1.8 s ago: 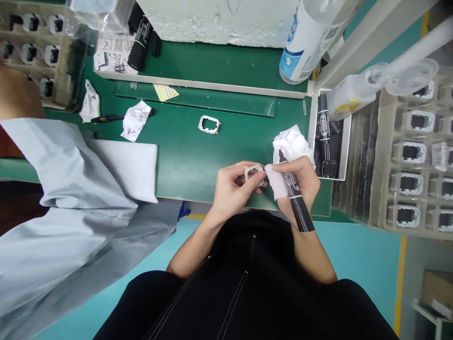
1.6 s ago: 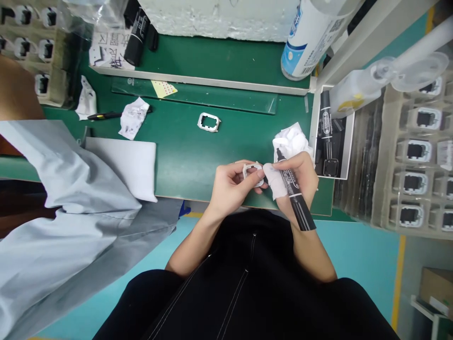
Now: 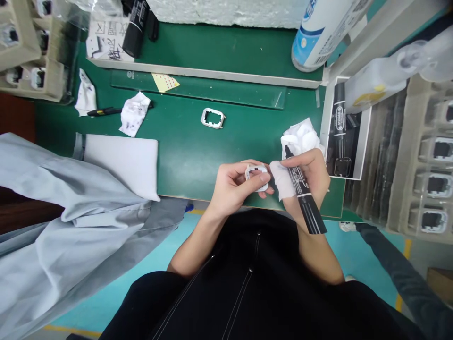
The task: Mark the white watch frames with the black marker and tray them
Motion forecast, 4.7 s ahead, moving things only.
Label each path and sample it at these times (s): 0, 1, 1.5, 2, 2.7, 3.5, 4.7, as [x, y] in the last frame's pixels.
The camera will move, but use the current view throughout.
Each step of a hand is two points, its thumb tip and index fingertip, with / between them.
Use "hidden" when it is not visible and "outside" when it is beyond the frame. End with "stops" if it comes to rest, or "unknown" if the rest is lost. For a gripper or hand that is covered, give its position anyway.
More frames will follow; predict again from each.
white watch frame: [257, 178] [256, 183] [253, 191] [256, 194] [269, 197] [269, 198] [238, 170]
black marker: [304, 193] hidden hidden hidden [309, 207] [304, 206] [303, 204]
white wiping cloth: [282, 180] hidden hidden hidden [288, 195] [285, 192] [285, 191]
left hand: [280, 179]/[269, 181] [267, 188]/[264, 192] [268, 204]/[261, 206] [280, 202]/[268, 210] [282, 193]/[274, 209] [296, 191]/[273, 206] [245, 169]/[240, 178]

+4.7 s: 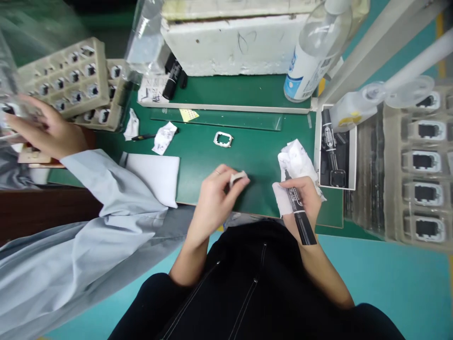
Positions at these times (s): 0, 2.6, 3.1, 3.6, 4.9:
white watch frame: [239, 178] [193, 146] stops
white watch frame: [223, 140] [259, 183] [255, 178] [261, 181] [268, 186]
black marker: [299, 210] [308, 227] [311, 221] [313, 216] [308, 215]
white wiping cloth: [282, 198] [292, 227] [293, 221] [293, 216] [284, 210]
left hand: [247, 179]/[243, 187] [273, 175]/[268, 175] [269, 172]/[268, 173] [275, 175]/[270, 173] [271, 185]/[275, 182]
right hand: [274, 186]/[279, 188] [279, 195]/[272, 183] unknown

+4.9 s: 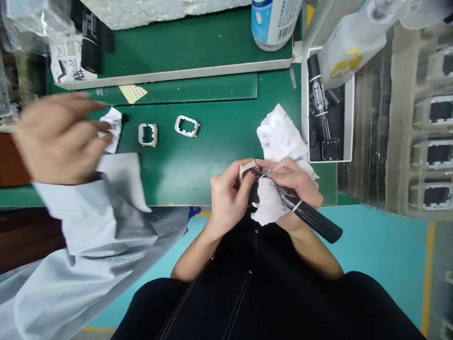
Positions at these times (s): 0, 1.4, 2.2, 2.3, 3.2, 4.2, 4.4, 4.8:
white watch frame: [248, 172] [248, 170] [250, 170] [250, 170] [249, 170] [237, 171] stops
black marker: [297, 205] [290, 210] [294, 207] [295, 207] [296, 207] [302, 203] [302, 203] [309, 192]
white wiping cloth: [268, 202] [262, 201] [265, 198] [265, 199] [267, 201] [275, 204] [275, 204] [280, 195]
left hand: [254, 169]/[259, 165] [254, 170]/[258, 165] [255, 170]/[262, 164] [255, 169]/[262, 164] [258, 167]/[260, 165] [250, 161]/[253, 164] stops
right hand: [259, 179]/[261, 182] [254, 182]/[255, 183] [260, 180]/[260, 179] [257, 180]/[259, 180] [260, 180]/[262, 185] [274, 181]/[281, 170] [275, 178]/[280, 170] [278, 180]/[304, 164]

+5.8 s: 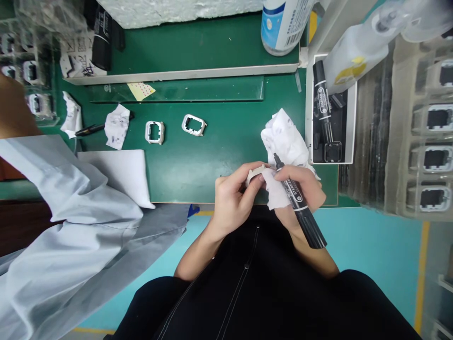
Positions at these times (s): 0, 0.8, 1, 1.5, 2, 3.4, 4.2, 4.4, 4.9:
white watch frame: [257, 176] [251, 173] [251, 174] [257, 174] [241, 176] [248, 182] [252, 182] [251, 182] [183, 155]
black marker: [299, 203] [309, 202] [308, 201] [306, 202] [305, 202] [300, 202] stops
left hand: [265, 173]/[270, 168] [269, 168]/[266, 169] [267, 169]/[266, 170] [269, 174]/[272, 170] [254, 164]/[256, 169] [262, 174]/[262, 174] [266, 180]/[267, 179] [265, 181]/[270, 179] [192, 152]/[175, 141]
right hand: [265, 176]/[270, 178] [273, 173]/[286, 177] [269, 174]/[287, 174] [266, 175]/[281, 175] [272, 175]/[284, 177] [270, 175]/[279, 177] [275, 175]/[285, 176] [275, 175]/[283, 177] [269, 172]/[281, 174]

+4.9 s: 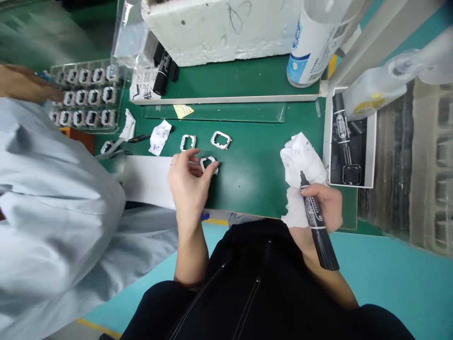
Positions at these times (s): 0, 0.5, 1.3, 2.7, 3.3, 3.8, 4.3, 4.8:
white watch frame: [221, 140] [224, 140] [260, 177] [268, 181] [269, 182] [273, 181] [274, 183] [265, 184]
white wiping cloth: [295, 209] [296, 208] [298, 210] [302, 227] [298, 221] [301, 220] [302, 217] [298, 222]
left hand: [216, 164]/[204, 153] [217, 145]/[233, 140] [255, 171]/[271, 169] [287, 180]/[276, 173] [290, 180]/[276, 173] [288, 180]/[283, 175] [291, 181]/[285, 177] [283, 180]/[274, 182]
right hand: [286, 189]/[297, 192] [286, 189]/[297, 193] [293, 189]/[298, 192] [291, 205]/[303, 199] [299, 195]/[296, 196] [300, 197]/[305, 190] [295, 191]/[308, 188] [293, 202]/[301, 194]

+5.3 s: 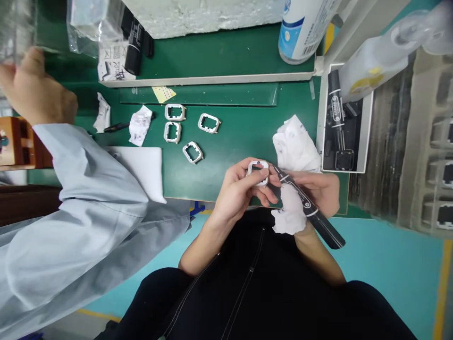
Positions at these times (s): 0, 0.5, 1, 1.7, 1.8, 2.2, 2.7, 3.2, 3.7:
black marker: [310, 210] [303, 207] [301, 204] [298, 208] [296, 211] [298, 212] [299, 213] [298, 210] [296, 210]
white wiping cloth: [290, 211] [283, 209] [281, 205] [277, 205] stops
left hand: [277, 168]/[270, 171] [265, 171]/[270, 164] [265, 171]/[271, 166] [266, 171]/[270, 167] stops
right hand: [284, 194]/[285, 183] [275, 185]/[278, 183] [273, 184]/[276, 183] [273, 185]/[272, 183] [272, 187]/[271, 182] [275, 190]/[269, 184] [276, 189]/[268, 186] [271, 185]/[270, 186] [274, 186]/[269, 188]

